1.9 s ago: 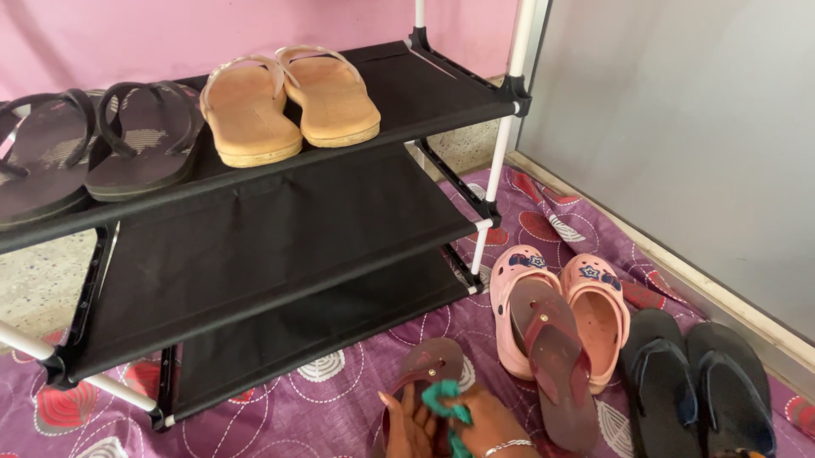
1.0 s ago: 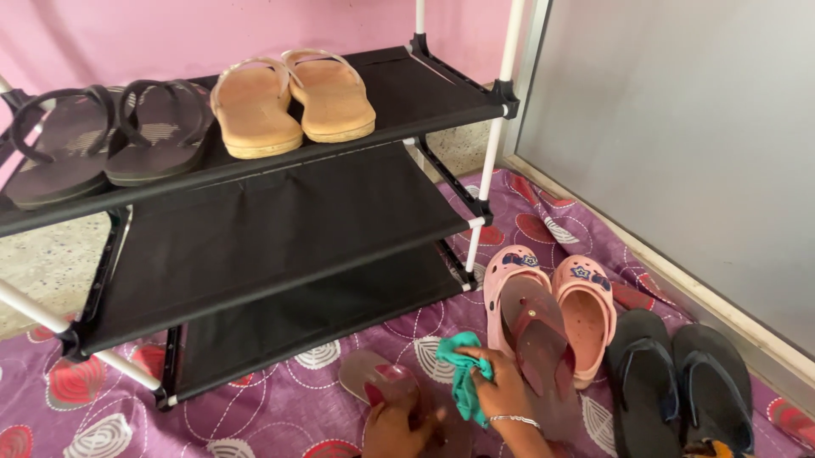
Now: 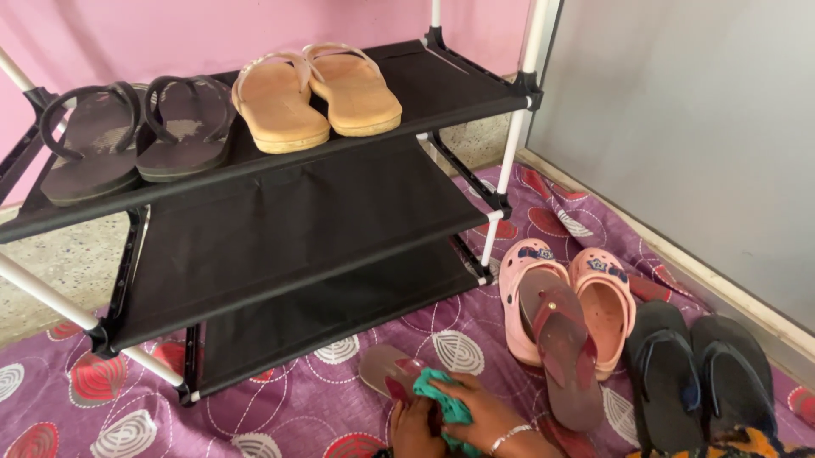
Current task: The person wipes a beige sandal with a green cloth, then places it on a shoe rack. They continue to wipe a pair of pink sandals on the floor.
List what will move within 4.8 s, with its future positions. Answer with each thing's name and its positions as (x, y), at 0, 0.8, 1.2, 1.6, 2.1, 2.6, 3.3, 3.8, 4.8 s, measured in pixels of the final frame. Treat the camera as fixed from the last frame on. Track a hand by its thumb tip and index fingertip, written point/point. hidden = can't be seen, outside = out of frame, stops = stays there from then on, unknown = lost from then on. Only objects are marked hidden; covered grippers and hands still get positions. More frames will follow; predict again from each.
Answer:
green cloth: (446, 402) (455, 418) (439, 385) (453, 409) (449, 403) (486, 363) (456, 367) (454, 418) (455, 389)
maroon flip-flop: (415, 397) (414, 401) (415, 404) (414, 402) (419, 404) (427, 409) (414, 412) (421, 399) (421, 402)
left hand: (439, 429)/(435, 400) (457, 436)/(422, 381) (456, 435)/(425, 387) (459, 432)/(423, 381) (452, 433)/(432, 386) (454, 395)/(456, 395) (396, 372)/(429, 378) (418, 376)/(430, 377) (407, 374)/(435, 376)
right hand: (449, 436)/(430, 380) (467, 429)/(445, 409) (452, 403)/(430, 369) (468, 408)/(448, 394) (470, 423)/(446, 398) (496, 369)/(488, 345) (469, 386)/(455, 359) (462, 418)/(452, 401) (481, 404)/(457, 375)

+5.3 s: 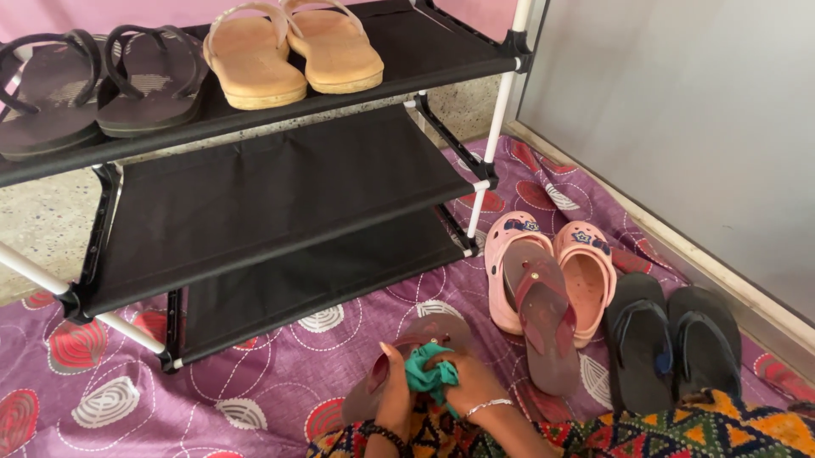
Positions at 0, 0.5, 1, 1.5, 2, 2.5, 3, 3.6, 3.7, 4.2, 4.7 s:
green cloth: (430, 371) (440, 368) (447, 376) (455, 367) (452, 365) (449, 321) (449, 393) (443, 390) (443, 380) (447, 388) (468, 350)
maroon flip-flop: (407, 371) (408, 375) (413, 377) (422, 374) (419, 368) (408, 364) (412, 358) (410, 357) (411, 357) (410, 354) (430, 381)
left hand: (384, 343)/(432, 350) (398, 345)/(413, 346) (405, 348)/(419, 346) (423, 347)/(448, 343) (411, 349)/(431, 342) (376, 340)/(415, 337) (365, 345)/(409, 337) (371, 346)/(402, 340) (375, 346)/(403, 341) (376, 346)/(402, 338) (424, 345)/(431, 372)
right hand: (447, 386)/(428, 368) (460, 378)/(441, 358) (470, 388)/(451, 362) (461, 379)/(454, 343) (449, 373)/(451, 341) (451, 342)/(441, 309) (455, 395)/(435, 375) (444, 393)/(435, 377) (445, 378)/(437, 360) (444, 385)/(440, 371) (468, 345)/(468, 324)

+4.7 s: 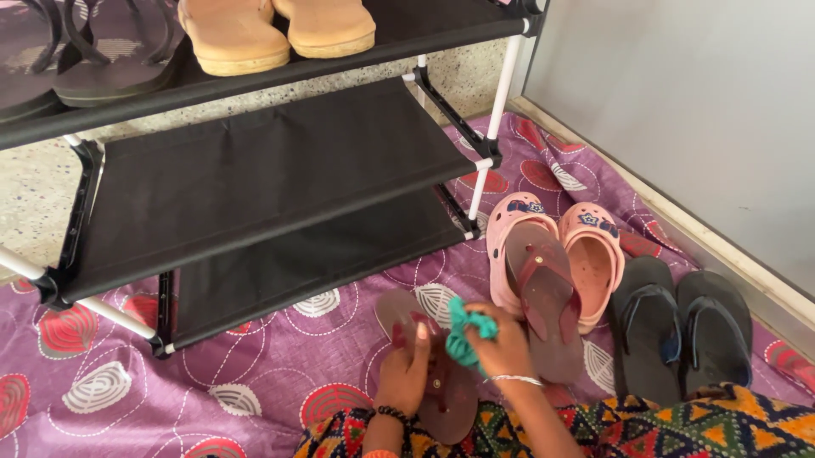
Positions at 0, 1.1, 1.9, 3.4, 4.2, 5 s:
green cloth: (466, 333) (441, 381) (443, 333) (438, 400) (484, 318) (431, 391)
maroon flip-flop: (428, 364) (422, 366) (423, 363) (417, 359) (397, 348) (407, 354)
left hand: (422, 327)/(429, 355) (395, 330)/(421, 334) (396, 330)/(421, 333) (404, 335)/(422, 336) (424, 319)/(421, 332) (386, 320)/(423, 334)
right hand: (467, 328)/(467, 307) (444, 385)/(431, 373) (441, 342)/(433, 325) (444, 406)/(436, 389) (482, 324)/(485, 307) (433, 390)/(426, 380)

